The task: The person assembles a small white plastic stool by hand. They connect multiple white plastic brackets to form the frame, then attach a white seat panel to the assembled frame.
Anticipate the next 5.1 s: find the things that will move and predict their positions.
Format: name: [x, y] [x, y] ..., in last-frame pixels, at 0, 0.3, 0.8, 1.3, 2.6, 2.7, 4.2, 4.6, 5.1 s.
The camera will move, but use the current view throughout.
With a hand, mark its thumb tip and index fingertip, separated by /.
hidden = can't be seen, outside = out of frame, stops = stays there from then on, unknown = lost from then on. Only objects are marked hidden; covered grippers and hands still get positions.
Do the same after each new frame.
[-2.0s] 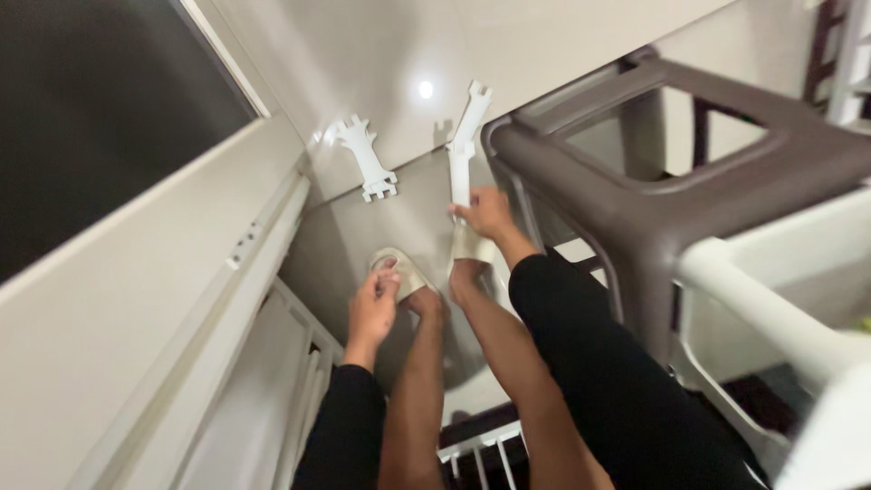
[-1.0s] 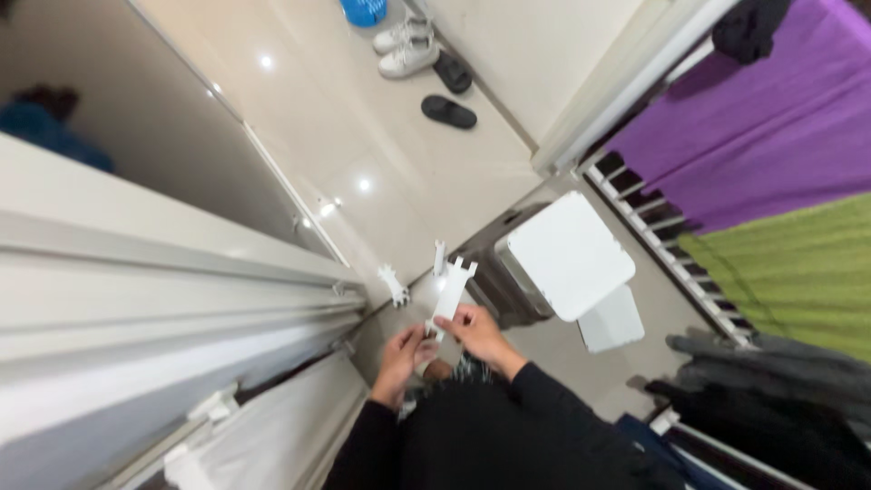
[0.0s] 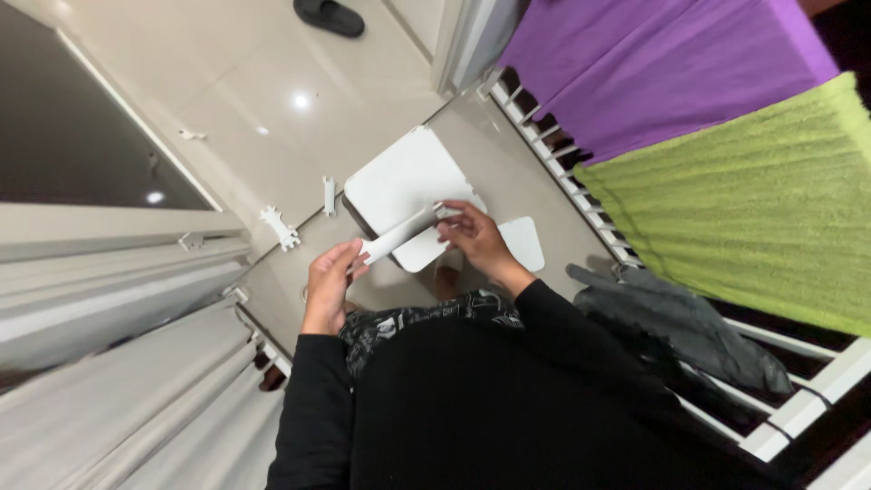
white plastic bracket: [401, 234] [436, 230] [435, 223] [415, 241] [443, 244] [451, 236] [552, 210] [573, 209] [517, 204]
left hand: [355, 241]/[365, 243] [386, 238]/[401, 235] [413, 251]/[409, 238] [382, 242]/[391, 243] [441, 237]/[436, 230] [445, 245]/[437, 237] [451, 248]/[441, 236] [462, 254]/[444, 233] [456, 256]/[445, 248]
right hand: [443, 226]/[441, 207] [477, 213]/[470, 213] [478, 213]/[473, 221] [461, 241]/[454, 238] [465, 235]/[465, 212] [473, 236]/[463, 200] [531, 226]/[536, 204] [554, 216]/[562, 196] [499, 213]/[506, 207]

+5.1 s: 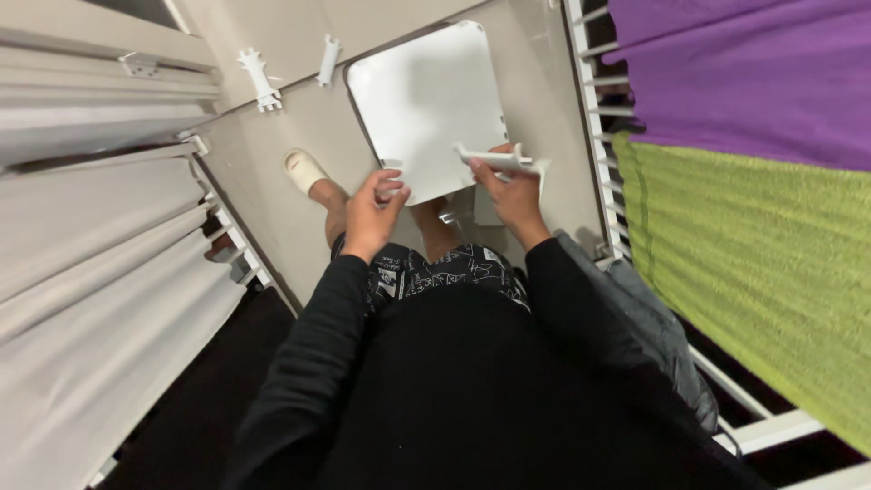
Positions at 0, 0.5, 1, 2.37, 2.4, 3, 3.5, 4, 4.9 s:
white plastic bracket: [495, 161] [357, 119] [342, 109] [324, 38] [324, 38] [324, 31] [329, 40] [330, 45] [334, 50]
left hand: [407, 190]/[399, 174] [329, 135]/[347, 135] [334, 79]/[348, 90] [330, 63]/[338, 71] [330, 64]/[338, 71] [331, 61]/[325, 49] [335, 65]/[328, 57] [335, 67]/[326, 55] [344, 78]/[345, 80]
right hand: [472, 163]/[483, 158] [354, 127]/[354, 127] [356, 85]/[356, 90] [339, 24]/[343, 46] [340, 24]/[343, 46] [338, 17]/[340, 41] [342, 19]/[345, 44] [345, 27]/[350, 51] [338, 30]/[352, 31]

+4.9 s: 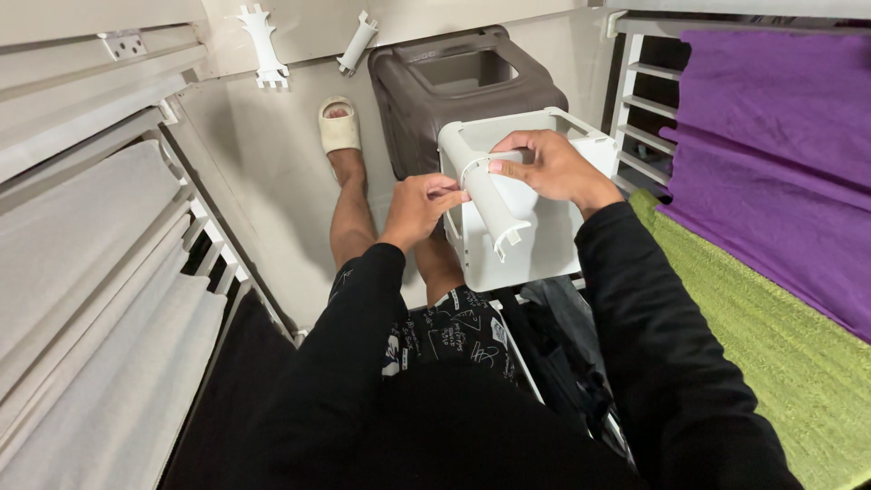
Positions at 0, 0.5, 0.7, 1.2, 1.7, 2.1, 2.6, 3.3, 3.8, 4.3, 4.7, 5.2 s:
white plastic bracket: [490, 203] [488, 193] [488, 193] [487, 192] [485, 190] [481, 188] [456, 167] stops
white plastic bracket: [358, 44] [358, 44] [358, 44] [358, 44] [358, 44] [358, 44] [358, 44] [358, 44] [358, 40] [338, 82] [305, 152] [412, 198]
left hand: [467, 197]/[458, 189] [465, 194]/[460, 197] [465, 194]/[460, 196] [463, 193]/[456, 197] [460, 192]/[452, 188] [460, 194]/[452, 194] [384, 216]/[381, 214] [286, 137]/[284, 137] [262, 118]/[261, 119] [257, 126]/[259, 127] [253, 162]/[277, 160] [403, 245]/[408, 232]
right hand: [489, 169]/[492, 157] [491, 165]/[496, 162] [489, 164]/[497, 160] [488, 163]/[498, 160] [485, 164]/[492, 157] [487, 162]/[492, 156] [513, 200]/[513, 204] [329, 114]/[333, 108] [314, 38]/[338, 42] [309, 87]/[321, 93] [282, 186]/[285, 187] [422, 285]/[418, 274]

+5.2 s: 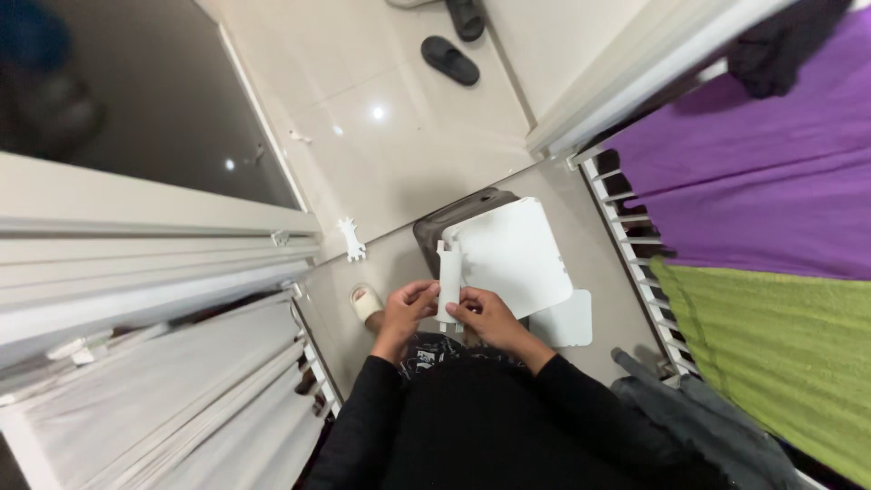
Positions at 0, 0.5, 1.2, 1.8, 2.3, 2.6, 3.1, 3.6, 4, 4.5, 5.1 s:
white plastic bracket: [449, 286] [486, 288] [506, 328] [518, 269] [540, 242] [539, 236] [538, 223] stops
left hand: [434, 291]/[439, 289] [482, 292]/[485, 290] [499, 323]/[507, 329] [519, 244]/[516, 240] [533, 208]/[529, 206] [533, 204]/[526, 204] [524, 200]/[517, 198] [530, 194]/[521, 205] stops
right hand: [448, 307]/[448, 308] [511, 296]/[501, 290] [541, 323]/[544, 317] [546, 254]/[543, 253] [557, 217]/[554, 217] [553, 216]/[549, 219] [550, 212]/[548, 216] [550, 209]/[540, 216] [548, 214]/[541, 222] stops

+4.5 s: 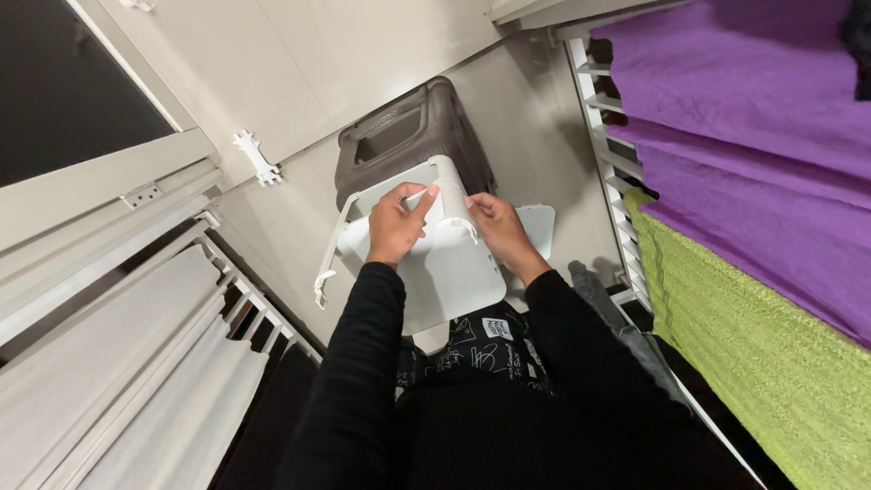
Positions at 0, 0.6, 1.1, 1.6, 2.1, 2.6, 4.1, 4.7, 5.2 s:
white plastic bracket: [456, 208] [457, 211] [456, 211] [461, 212] [463, 210] [350, 126] stops
left hand: [436, 190]/[429, 195] [436, 192]/[431, 198] [435, 193]/[430, 199] [438, 195]/[433, 200] [434, 204]/[426, 192] [361, 329]/[362, 313] [197, 330]/[199, 321] [158, 274]/[161, 273] [208, 196]/[207, 197]
right hand: [468, 203]/[460, 209] [471, 202]/[461, 205] [470, 203]/[459, 209] [474, 207]/[462, 213] [473, 217]/[471, 208] [469, 264]/[471, 246] [257, 301]/[260, 301] [235, 230]/[233, 220] [241, 182]/[242, 175]

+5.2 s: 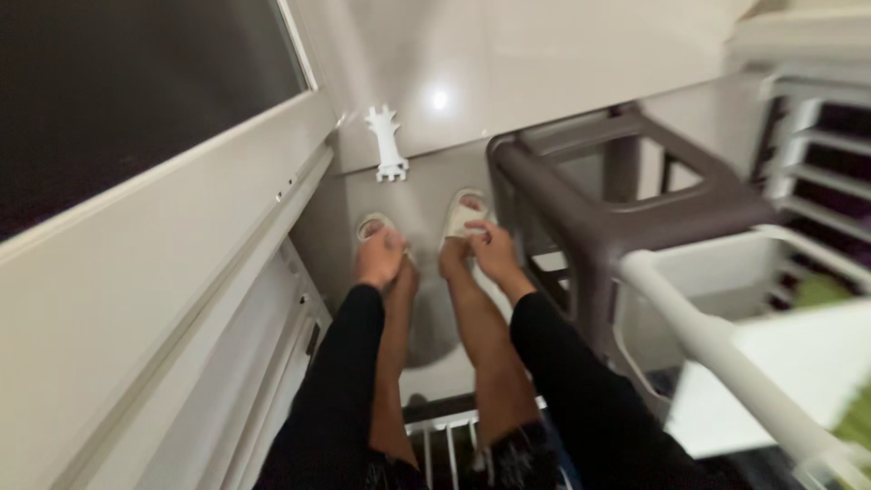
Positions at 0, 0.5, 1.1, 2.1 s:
white plastic bracket: [386, 142] [404, 161] [433, 215] [541, 354]
left hand: [400, 236]/[393, 235] [422, 168]/[392, 165] [445, 237]/[426, 224] [537, 469]/[532, 432]
right hand: [468, 238]/[465, 227] [457, 216]/[457, 208] [458, 218]/[460, 212] outside

